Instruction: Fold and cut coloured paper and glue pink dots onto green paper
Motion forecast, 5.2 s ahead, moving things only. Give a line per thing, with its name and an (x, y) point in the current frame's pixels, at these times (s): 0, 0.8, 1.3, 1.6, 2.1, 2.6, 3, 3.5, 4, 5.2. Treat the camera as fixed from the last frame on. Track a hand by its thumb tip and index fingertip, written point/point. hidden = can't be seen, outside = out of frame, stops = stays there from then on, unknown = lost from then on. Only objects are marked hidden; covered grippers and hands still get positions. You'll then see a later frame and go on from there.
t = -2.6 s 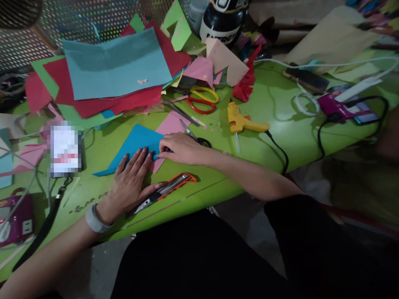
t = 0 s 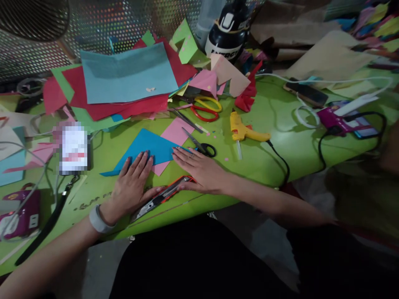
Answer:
left hand: (161, 188)/(155, 157) (139, 167)/(138, 168) (134, 169)/(130, 172) (121, 171)/(114, 176) (157, 176)/(149, 154) (174, 187)/(159, 155) (154, 189)/(144, 156) (156, 189)/(152, 160) (151, 194)/(144, 161) (146, 168)/(142, 173)
right hand: (177, 190)/(171, 155) (166, 195)/(156, 166) (163, 193)/(154, 163) (163, 194)/(156, 163) (164, 194)/(154, 166) (164, 198)/(154, 166) (165, 194)/(156, 161) (162, 196)/(156, 157) (175, 193)/(169, 156) (154, 170)/(165, 167)

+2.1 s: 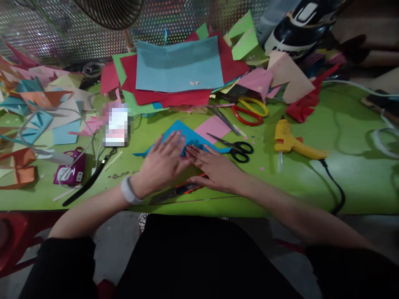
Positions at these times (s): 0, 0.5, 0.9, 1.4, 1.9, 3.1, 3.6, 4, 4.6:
left hand: (187, 162)/(182, 141) (199, 178)/(188, 145) (178, 175)/(175, 142) (180, 176)/(182, 148) (175, 179)/(174, 147) (175, 154)/(169, 158) (184, 156)/(168, 158) (188, 157)/(168, 158) (175, 159)/(159, 165)
right hand: (187, 182)/(181, 154) (188, 185)/(182, 154) (189, 182)/(184, 150) (188, 183)/(187, 146) (199, 184)/(198, 148) (181, 159)/(193, 158) (202, 158)/(219, 157) (211, 152)/(228, 154) (185, 162)/(202, 158)

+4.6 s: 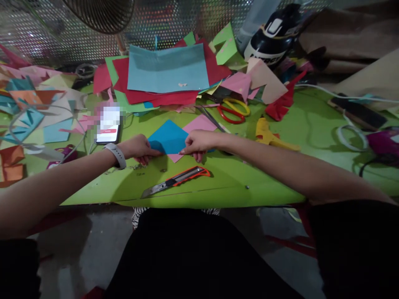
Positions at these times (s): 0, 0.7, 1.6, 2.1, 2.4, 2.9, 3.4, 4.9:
bright blue folded paper triangle: (169, 139) (165, 140) (167, 137) (167, 136) (167, 135) (168, 133) (168, 131) (168, 130)
left hand: (165, 155)/(149, 160) (138, 160)/(134, 157) (147, 155)/(155, 152) (148, 155)/(157, 154) (153, 147)/(153, 149) (157, 150)/(168, 142) (175, 167)/(176, 138) (174, 166)/(177, 139)
right hand: (175, 158)/(190, 154) (180, 155)/(191, 154) (186, 154)/(185, 151) (189, 150)/(184, 152) (184, 146)/(186, 148) (183, 143)/(185, 145) (186, 143)/(189, 146) (177, 173)/(172, 147)

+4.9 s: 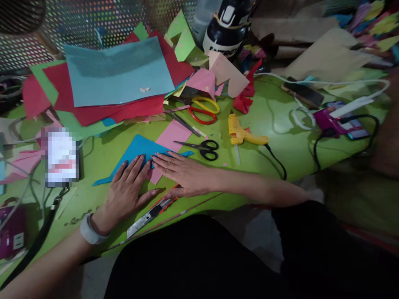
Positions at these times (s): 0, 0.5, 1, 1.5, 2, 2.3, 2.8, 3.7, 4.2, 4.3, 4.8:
bright blue folded paper triangle: (141, 151) (141, 152) (141, 156) (142, 155) (143, 156) (142, 155) (141, 161) (133, 166) (141, 162) stops
left hand: (157, 191)/(153, 161) (160, 196)/(153, 163) (162, 198)/(152, 165) (161, 196)/(151, 166) (161, 196)/(151, 164) (159, 198)/(150, 165) (129, 212)/(115, 177) (125, 217)/(111, 180) (123, 215)/(109, 178) (122, 215)/(109, 179) (117, 206)/(110, 178)
right hand: (162, 200)/(151, 168) (166, 203)/(153, 167) (168, 204)/(153, 170) (169, 205)/(152, 168) (167, 204)/(153, 169) (168, 202)/(153, 168) (183, 195)/(170, 161) (132, 188)/(153, 178) (175, 167)/(191, 165) (184, 163)/(199, 162) (159, 168)/(175, 168)

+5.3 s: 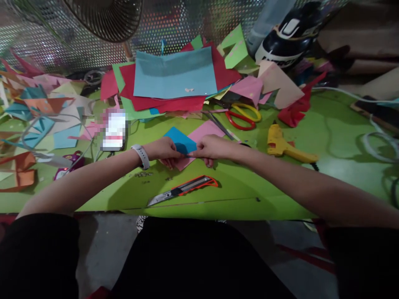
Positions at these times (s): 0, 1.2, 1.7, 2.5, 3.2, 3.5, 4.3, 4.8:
bright blue folded paper triangle: (180, 141) (164, 148) (169, 146) (179, 145) (175, 139) (182, 165) (179, 160) (179, 152)
left hand: (188, 158)/(178, 164) (135, 162)/(123, 176) (158, 167)/(155, 178) (172, 142)/(172, 147) (164, 142)/(162, 120) (161, 149)/(175, 146) (165, 169)/(175, 162) (165, 165)/(173, 160)
right hand: (186, 158)/(201, 159) (187, 155)/(197, 154) (189, 158)/(196, 157) (187, 143)/(195, 146) (189, 139)/(194, 150) (208, 139)/(198, 134) (197, 163)/(187, 159) (199, 161)/(193, 160)

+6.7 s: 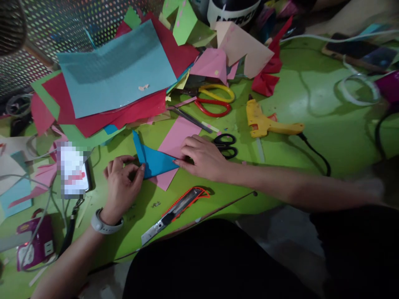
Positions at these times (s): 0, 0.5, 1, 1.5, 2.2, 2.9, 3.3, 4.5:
right hand: (174, 161)/(182, 161) (174, 161)/(181, 161) (177, 162)/(183, 162) (181, 162)/(176, 153) (184, 193)/(168, 164) (186, 192)/(170, 163) (193, 192)/(177, 161) (187, 201)/(168, 169)

